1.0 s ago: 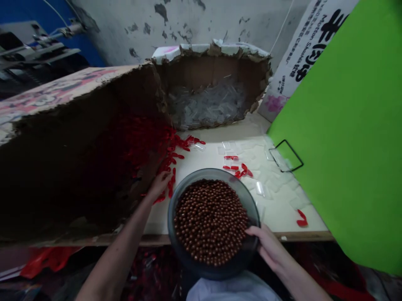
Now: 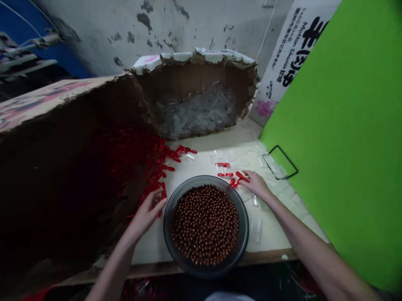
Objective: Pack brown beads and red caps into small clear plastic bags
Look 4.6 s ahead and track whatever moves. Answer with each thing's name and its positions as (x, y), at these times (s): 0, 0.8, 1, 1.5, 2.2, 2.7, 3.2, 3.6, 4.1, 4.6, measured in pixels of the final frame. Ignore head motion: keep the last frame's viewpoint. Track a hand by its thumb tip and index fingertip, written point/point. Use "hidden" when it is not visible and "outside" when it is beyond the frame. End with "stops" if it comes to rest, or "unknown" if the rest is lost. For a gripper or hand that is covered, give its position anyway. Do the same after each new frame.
small bunch of red caps: (223, 165) (227, 164) (227, 165) (227, 169) (227, 169) (222, 157) (194, 197) (190, 207) (181, 204) (185, 199)
bunch of red caps: (239, 178) (234, 179) (233, 179) (233, 179) (244, 180) (244, 177) (237, 182) (255, 174) (255, 175) (267, 172)
left hand: (170, 199)/(168, 191) (230, 176)/(227, 163) (229, 174)/(226, 162) (229, 175)/(227, 168) (226, 172)/(226, 170) (221, 161)/(220, 159) (192, 201)/(192, 199) (193, 211)/(189, 204) (184, 209)/(184, 205) (184, 206)/(189, 200)
right hand: (240, 181)/(242, 173) (233, 187)/(231, 175) (232, 186)/(230, 178) (236, 181)/(232, 180) (240, 174)/(237, 176) (242, 180)/(244, 180) (234, 181)/(237, 182) (251, 165)/(255, 168) (252, 162)/(255, 164) (265, 160)/(267, 163)

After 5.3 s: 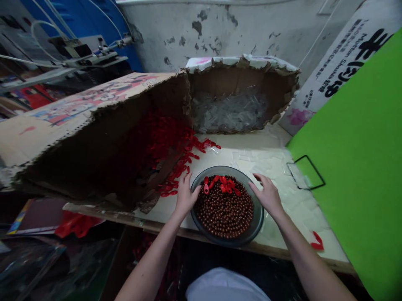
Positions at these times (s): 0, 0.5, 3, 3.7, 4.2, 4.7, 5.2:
handful of red caps: (170, 186) (170, 186) (175, 166) (212, 187) stops
small clear plastic bag: hidden hidden hidden hidden (272, 223) (268, 217) (243, 214)
left hand: (201, 186)/(196, 174) (199, 196)/(198, 182) (180, 173)/(174, 164) (204, 192)/(206, 179) (215, 202)/(219, 196) (256, 220)/(257, 210) (188, 180)/(188, 181)
right hand: (248, 183)/(251, 175) (255, 195)/(260, 182) (180, 170)/(174, 168) (239, 183)/(236, 174) (269, 222)/(275, 218) (267, 223)/(264, 210) (247, 219)/(243, 214)

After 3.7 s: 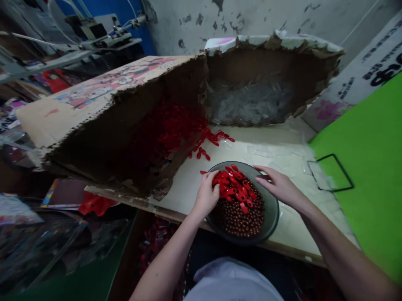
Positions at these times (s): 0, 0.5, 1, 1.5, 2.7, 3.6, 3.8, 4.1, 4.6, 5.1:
small clear plastic bag: hidden (287, 222) (291, 218) (261, 212) (234, 207) (283, 195) (279, 191) (261, 190) (237, 187) (238, 208)
clear plastic piece: hidden hidden hidden (208, 176) (186, 193) hidden hidden hidden hidden hidden
left hand: (219, 186)/(221, 172) (229, 196)/(233, 190) (278, 220)/(279, 210) (206, 173)/(204, 173) (189, 186)/(188, 187) (276, 218)/(275, 213) unknown
right hand: (258, 179)/(254, 169) (285, 221)/(291, 218) (288, 223)/(284, 210) (266, 217)/(261, 211) (237, 214)/(235, 208) (279, 202)/(280, 180) (285, 197)/(284, 177) (268, 195)/(262, 176) (244, 220)/(241, 220) (247, 204)/(242, 199)

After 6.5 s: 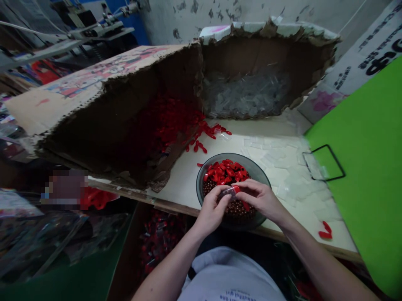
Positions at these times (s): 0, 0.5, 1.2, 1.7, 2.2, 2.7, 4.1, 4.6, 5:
small clear plastic bag: (228, 192) (230, 194) (234, 221) (198, 210) hidden hidden hidden hidden hidden
red cap: (239, 193) (238, 189) (241, 224) (203, 203) hidden hidden hidden hidden hidden
small clear plastic bag: hidden hidden hidden (282, 187) (282, 187) (287, 182) (241, 183) (242, 175) (240, 187)
left hand: (230, 195)/(233, 190) (232, 190)/(232, 189) (238, 214)/(242, 220) (197, 199)/(201, 202) (140, 229)/(136, 229) (222, 192)/(227, 185) (231, 191)/(234, 178) (239, 183)/(240, 171) (235, 194)/(236, 182)
right hand: (236, 194)/(232, 187) (253, 191)/(245, 177) (237, 185)/(219, 177) (260, 172)/(249, 167) (280, 190)/(288, 189) (287, 185)/(288, 181) (242, 189)/(242, 181) (255, 174)/(249, 164) (252, 191)/(250, 184)

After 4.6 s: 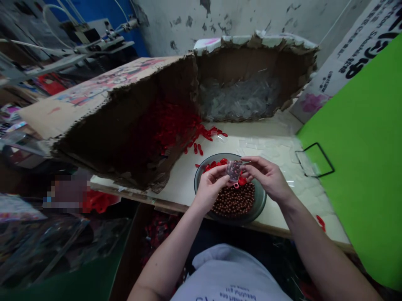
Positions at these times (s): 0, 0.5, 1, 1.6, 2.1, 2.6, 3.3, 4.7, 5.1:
small clear plastic bag: (234, 171) (232, 182) (220, 176) (215, 186) (223, 186) (228, 186) (232, 186) (225, 195) (228, 197)
red cap: hidden hidden (235, 181) (241, 181) (238, 180) (233, 179) (237, 181) (231, 187) (235, 196)
left hand: (231, 177)/(232, 167) (228, 187)/(229, 177) (220, 186)/(218, 174) (213, 186)/(211, 183) (223, 187)/(222, 184) (228, 187)/(228, 183) (231, 189)/(235, 181) (225, 192)/(226, 192) (229, 185)/(227, 197)
right hand: (245, 169)/(240, 160) (242, 183)/(241, 178) (238, 181)/(237, 181) (238, 182)/(237, 180) (239, 178)/(236, 175) (235, 180)/(232, 179) (237, 182)/(234, 181) (238, 158)/(227, 167) (226, 171)/(218, 177)

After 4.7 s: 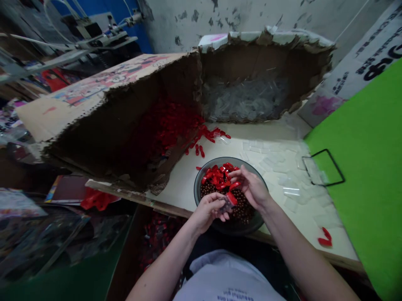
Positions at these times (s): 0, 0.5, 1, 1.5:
small clear plastic bag: (225, 204) (229, 206) (181, 201) hidden
red cap: (232, 196) (236, 206) (187, 196) hidden
left hand: (226, 201)/(227, 201) (231, 194)/(228, 207) (180, 194)/(181, 200) (156, 212)/(152, 206)
right hand: (241, 166)/(230, 175) (228, 178)/(219, 184) (268, 176)/(257, 176) (289, 187)/(296, 188)

